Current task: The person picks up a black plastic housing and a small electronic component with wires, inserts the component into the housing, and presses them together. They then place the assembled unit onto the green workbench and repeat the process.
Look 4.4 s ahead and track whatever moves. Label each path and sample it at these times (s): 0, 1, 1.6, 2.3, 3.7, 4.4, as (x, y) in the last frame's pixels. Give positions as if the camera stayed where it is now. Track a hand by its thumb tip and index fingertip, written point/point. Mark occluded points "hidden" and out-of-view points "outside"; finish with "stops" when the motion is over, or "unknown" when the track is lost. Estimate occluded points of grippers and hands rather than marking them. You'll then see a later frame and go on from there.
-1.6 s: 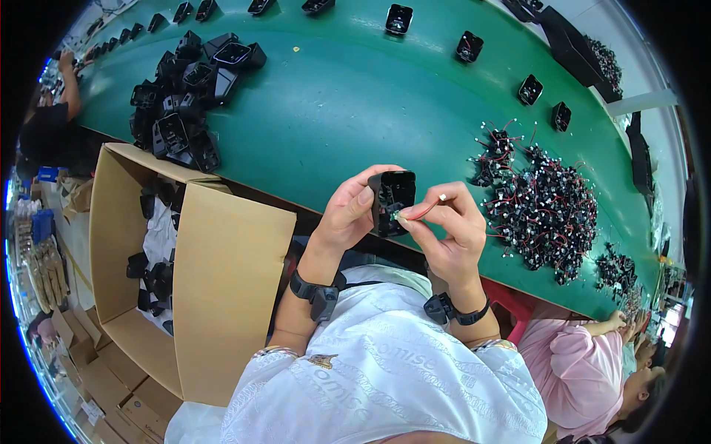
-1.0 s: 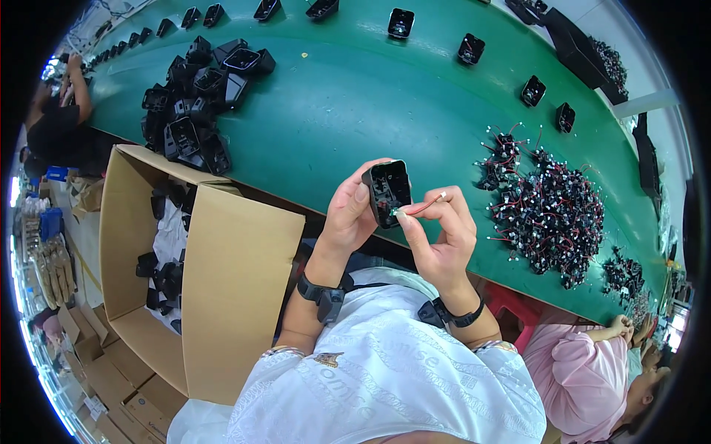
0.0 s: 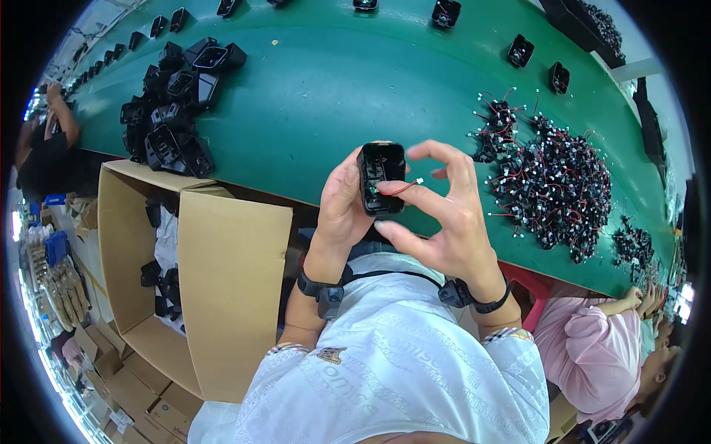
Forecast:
black plastic housing: (382, 179) (404, 189) (399, 191) (400, 201) (540, 102) (570, 93)
small electronic component with red wires: (377, 189) (392, 200) (388, 201) (387, 207) hidden hidden
left hand: (348, 170)/(390, 147) (360, 167)/(411, 152) (349, 172)/(409, 152) (358, 187)/(406, 155) (397, 171)/(406, 165) (396, 176)/(404, 167)
right hand: (393, 222)/(394, 192) (402, 229)/(410, 198) (401, 232)/(419, 192) (398, 233)/(405, 208) (538, 139)/(547, 116) (569, 109)/(572, 97)

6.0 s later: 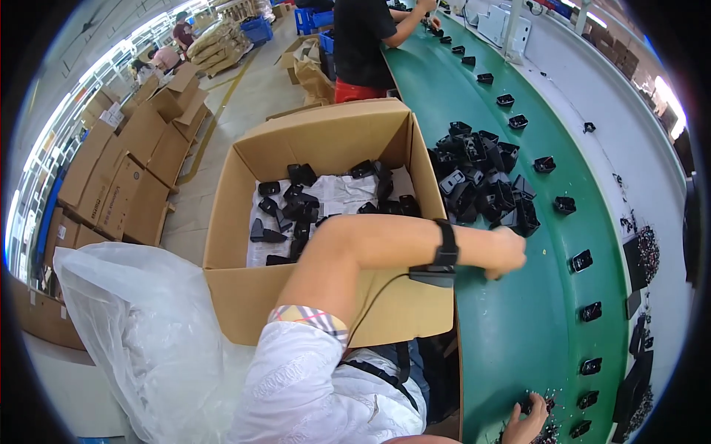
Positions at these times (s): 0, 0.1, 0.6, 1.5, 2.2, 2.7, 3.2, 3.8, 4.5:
black plastic housing: (505, 258) (510, 272) (524, 320) (513, 344) (515, 372) stops
small electronic component with red wires: hidden hidden hidden (545, 390) (513, 393) (509, 391) (502, 387) (500, 380) (494, 379)
left hand: (490, 272)/(503, 261) (523, 308)/(538, 297) (510, 341)/(532, 325) (496, 368)/(524, 330) (482, 388)/(523, 353) (481, 390)/(522, 356) (481, 392)/(520, 354) (485, 379)/(508, 369) (487, 382)/(501, 375)
right hand: (517, 404)/(534, 393) (520, 397)/(533, 386) (533, 378)/(533, 370) (541, 387)/(550, 381) (514, 394)/(521, 388) (507, 395)/(514, 391) (499, 392)/(509, 390) (499, 387)/(508, 384) (492, 390)/(501, 385)

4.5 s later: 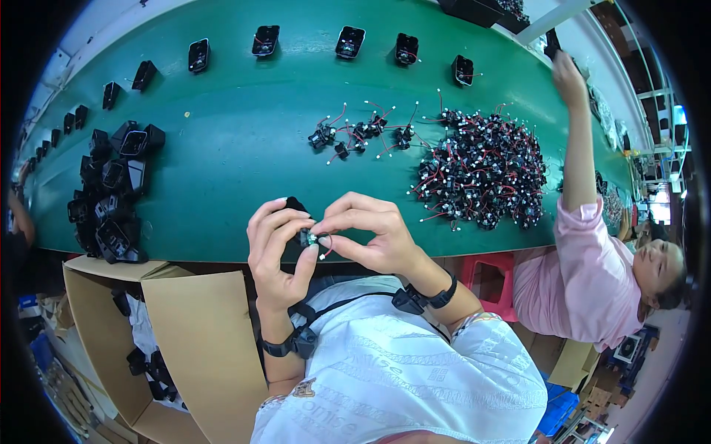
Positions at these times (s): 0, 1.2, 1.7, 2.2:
black plastic housing: (293, 228) (302, 222) (312, 236) (318, 239)
small electronic component with red wires: (309, 238) (318, 225) (314, 241) (318, 246)
left hand: (315, 242)/(307, 223) (321, 242)/(279, 196) (331, 251)/(298, 193) (329, 254)/(308, 206)
right hand: (327, 239)/(321, 227) (327, 228)/(327, 221) (332, 240)/(325, 235) (334, 246)/(330, 239)

